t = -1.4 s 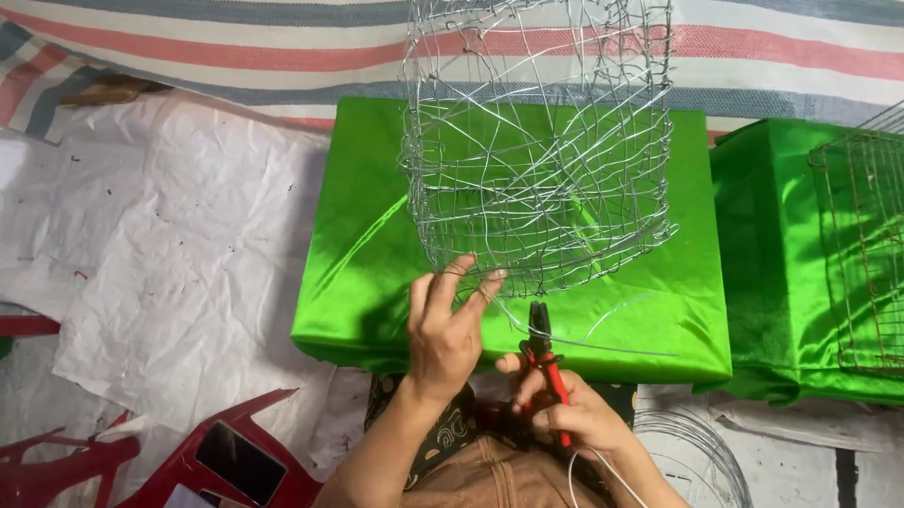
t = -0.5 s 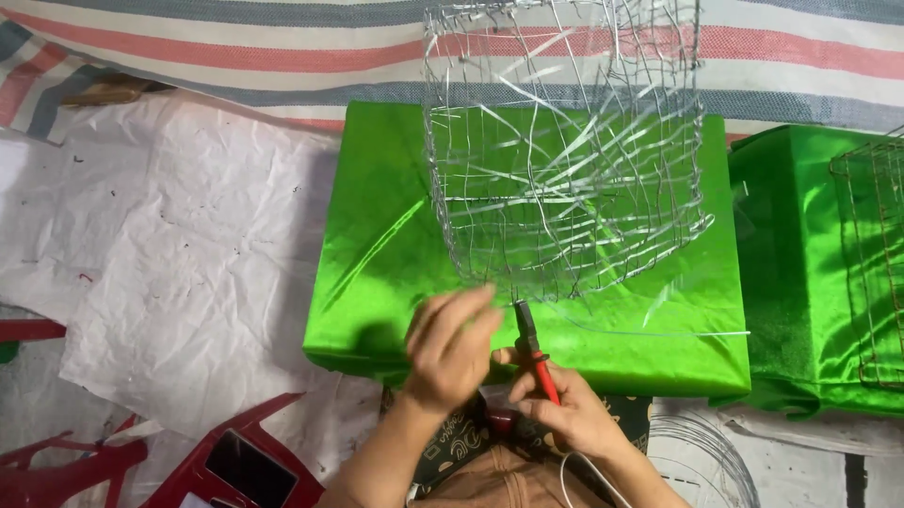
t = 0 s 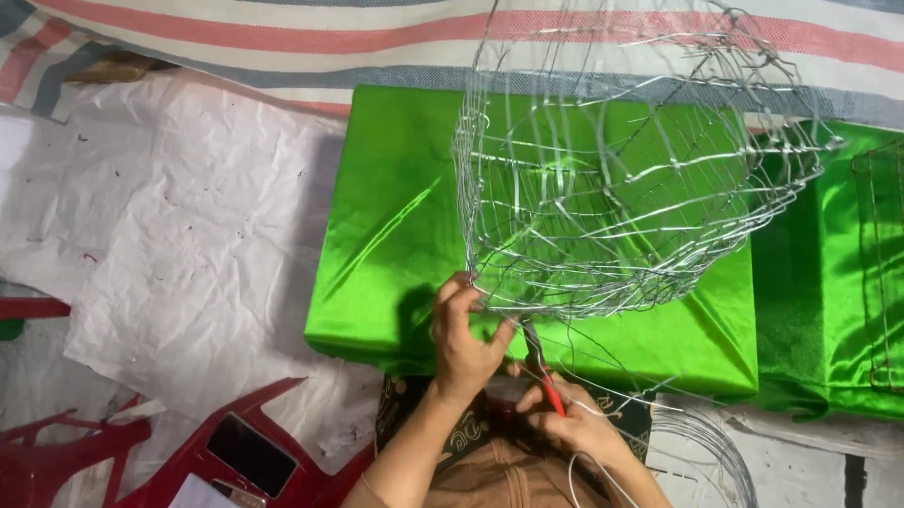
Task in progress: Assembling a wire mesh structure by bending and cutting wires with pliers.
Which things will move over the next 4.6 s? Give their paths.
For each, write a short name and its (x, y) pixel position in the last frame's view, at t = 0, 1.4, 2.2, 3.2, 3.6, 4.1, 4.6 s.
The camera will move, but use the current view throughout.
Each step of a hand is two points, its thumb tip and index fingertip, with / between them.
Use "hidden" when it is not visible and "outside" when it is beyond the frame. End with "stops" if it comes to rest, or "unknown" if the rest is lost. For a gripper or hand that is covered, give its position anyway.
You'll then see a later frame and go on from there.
silver wire mesh basket: (621, 162) (660, 186) (593, 139) (587, 152) (591, 146) (571, 162) (572, 158)
red-handled pliers: (544, 375) (700, 360) (728, 348) (678, 334) (687, 334) (715, 314) (733, 297)
left hand: (508, 314)/(478, 294) (499, 247)/(462, 177) (658, 307)/(662, 297) (643, 294)/(628, 275) (617, 257)/(624, 266) (611, 279)/(601, 288) (615, 284)/(605, 284)
right hand: (534, 422)/(525, 412) (651, 411)/(646, 348) (724, 390)/(722, 360) (686, 368)/(687, 335) (703, 374)/(692, 339) (764, 349)/(755, 336) (809, 368)/(722, 308)

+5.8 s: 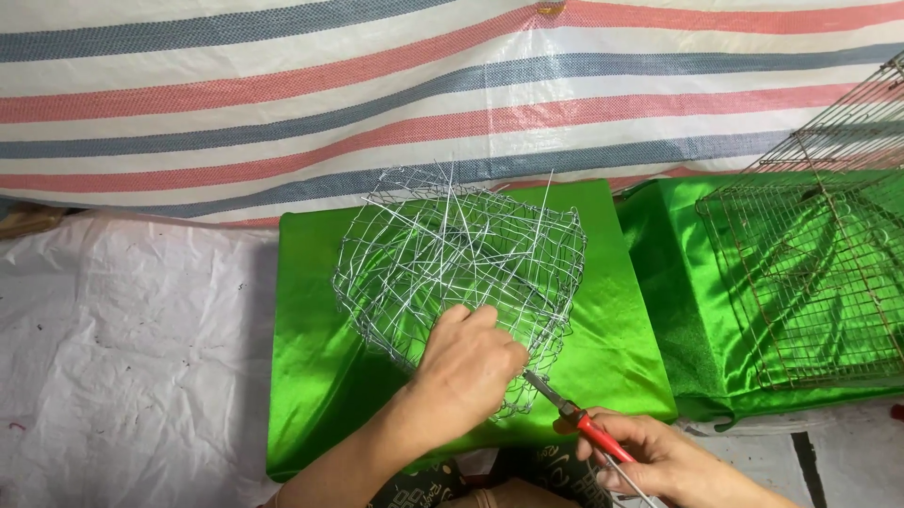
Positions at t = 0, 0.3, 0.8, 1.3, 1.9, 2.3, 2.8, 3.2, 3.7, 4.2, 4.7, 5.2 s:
red-handled pliers: (576, 418) (572, 419) (571, 418) (585, 426) (613, 380) (585, 388) (575, 381) (571, 386) (591, 390) (619, 383) (598, 433) (601, 408)
left hand: (517, 368)/(499, 386) (511, 365)/(500, 382) (511, 361)/(505, 376) (491, 346)/(497, 340) (495, 367)/(492, 359) (497, 367)/(494, 359) (504, 365)/(504, 359) (505, 363)/(498, 373) (464, 353)/(472, 348) (442, 353)/(458, 353) (535, 402)/(538, 368) (512, 385)/(530, 375)
right hand: (600, 483)/(581, 466) (587, 475)/(578, 467) (584, 475)/(598, 482) outside/(586, 482) (676, 447)/(624, 413) (625, 434)/(590, 402) (609, 424)/(582, 396) (605, 415)/(609, 409) (650, 443)/(648, 438) (657, 452)/(646, 444) (618, 497)/(611, 484) (623, 429)/(616, 408)

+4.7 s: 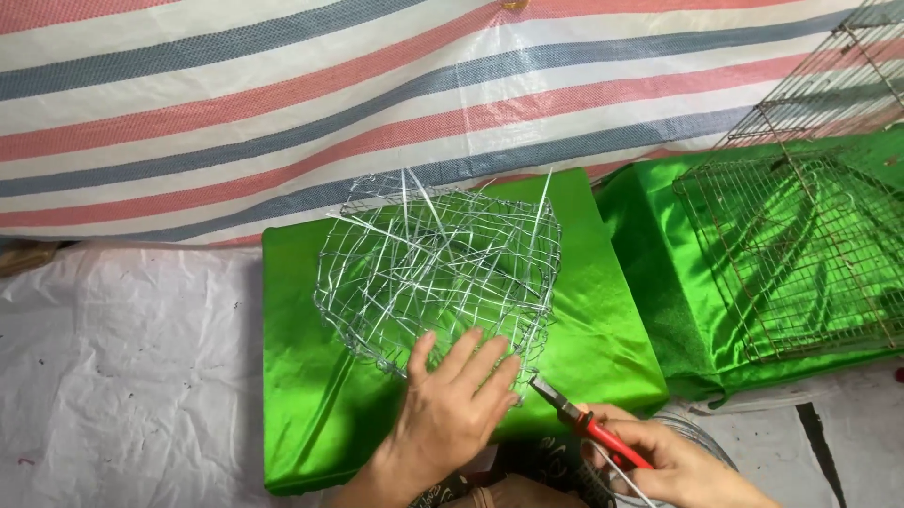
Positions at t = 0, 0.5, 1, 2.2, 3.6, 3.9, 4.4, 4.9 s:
silver wire mesh basket: (441, 282) (441, 289) (448, 280) (448, 284) (452, 306) (446, 312) (445, 309) (452, 316)
red-handled pliers: (582, 421) (584, 395) (578, 390) (574, 389) (590, 341) (583, 350) (537, 437) (532, 440)
left hand: (516, 395)/(514, 361) (492, 379)/(509, 368) (486, 362)/(503, 375) (510, 373)/(521, 359) (428, 469)/(394, 406) (463, 423)/(430, 407) (452, 433)/(443, 392) (449, 420)/(441, 399)
right hand: (603, 481)/(596, 470) (606, 414)/(597, 394) (595, 403)/(595, 391) (604, 412)/(582, 387) (558, 385)/(559, 347) (554, 392)/(555, 355) (536, 497)/(509, 452) (538, 495)/(513, 449)

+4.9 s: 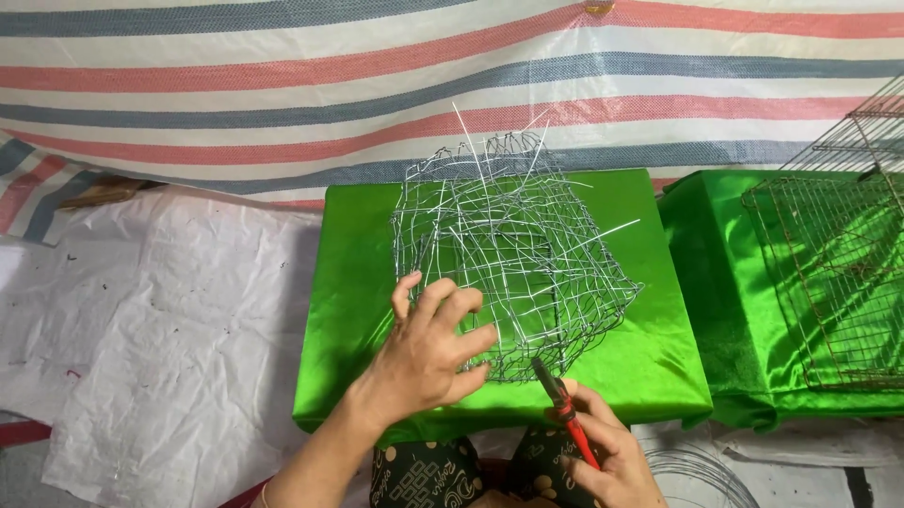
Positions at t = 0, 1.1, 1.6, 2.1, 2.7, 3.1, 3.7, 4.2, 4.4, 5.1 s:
red-handled pliers: (564, 409) (614, 370) (653, 371) (601, 401) (637, 366) (604, 319) hidden hidden hidden hidden
left hand: (487, 362)/(482, 340) (529, 366)/(495, 322) (511, 371)/(489, 348) (504, 372)/(492, 351) (518, 362)/(491, 355) (524, 361)/(492, 354) (519, 360)/(491, 353) (527, 354)/(489, 356) (514, 343)/(487, 359) (500, 342)/(491, 354)
right hand: (563, 464)/(542, 415) (651, 413)/(614, 377) (638, 418)/(632, 371) (589, 451)/(574, 402) (608, 403)/(614, 366) (599, 339)/(618, 329) (507, 372)/(536, 341) (510, 359)/(547, 354) (504, 357)/(542, 353) (507, 371)/(546, 353)

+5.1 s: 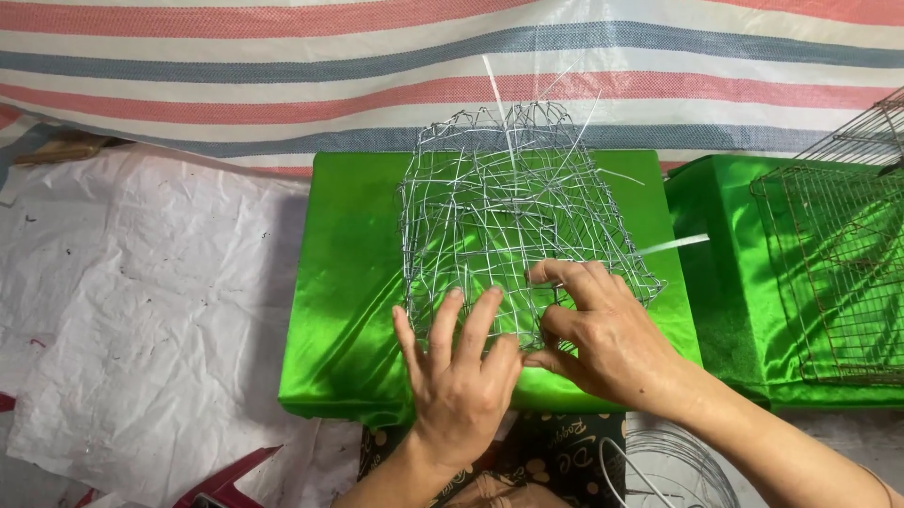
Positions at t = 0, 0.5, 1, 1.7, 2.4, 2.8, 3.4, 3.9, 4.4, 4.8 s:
silver wire mesh basket: (514, 233) (518, 235) (518, 234) (520, 235) (516, 241) (516, 240) (519, 246) (515, 245) (502, 250) (481, 246)
left hand: (516, 333)/(508, 346) (498, 330)/(504, 345) (505, 329)/(504, 341) (523, 344)/(506, 339) (486, 393)/(458, 381) (447, 388)/(430, 389) (461, 353)/(446, 347) (452, 353)/(432, 350) (449, 350)/(422, 348) (450, 348)/(419, 349)
right hand: (522, 364)/(564, 345) (521, 354)/(563, 343) (522, 334)/(559, 335) (519, 374)/(524, 353) (500, 357)/(508, 333) (508, 352)/(516, 340) (509, 354)/(515, 343) (512, 356)/(520, 341) (516, 391)/(524, 369) (444, 354)/(475, 322)

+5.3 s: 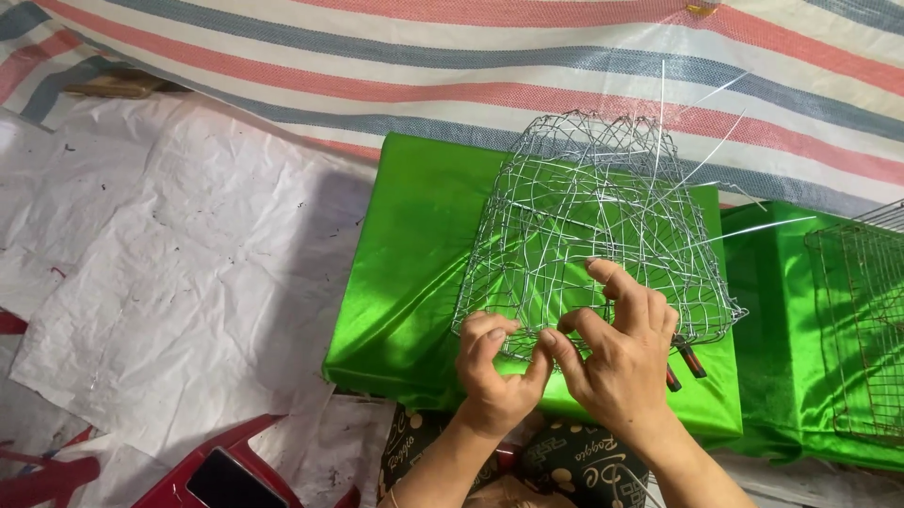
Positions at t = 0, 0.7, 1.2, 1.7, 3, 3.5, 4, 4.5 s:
silver wire mesh basket: (593, 236) (605, 248) (604, 251) (605, 251) (605, 250) (597, 256) stops
left hand: (544, 335)/(502, 329) (539, 332)/(516, 294) (547, 340)/(528, 297) (547, 336)/(519, 292) (540, 325)/(520, 299) (538, 317)/(517, 296) (536, 322)/(519, 296) (545, 323)/(528, 303)
right hand: (540, 331)/(566, 331) (540, 328)/(565, 329) (544, 317)/(569, 343) (559, 350)/(571, 314) (547, 347)/(548, 285) (633, 342)/(619, 322) (558, 356)/(573, 247) (554, 354)/(552, 235)

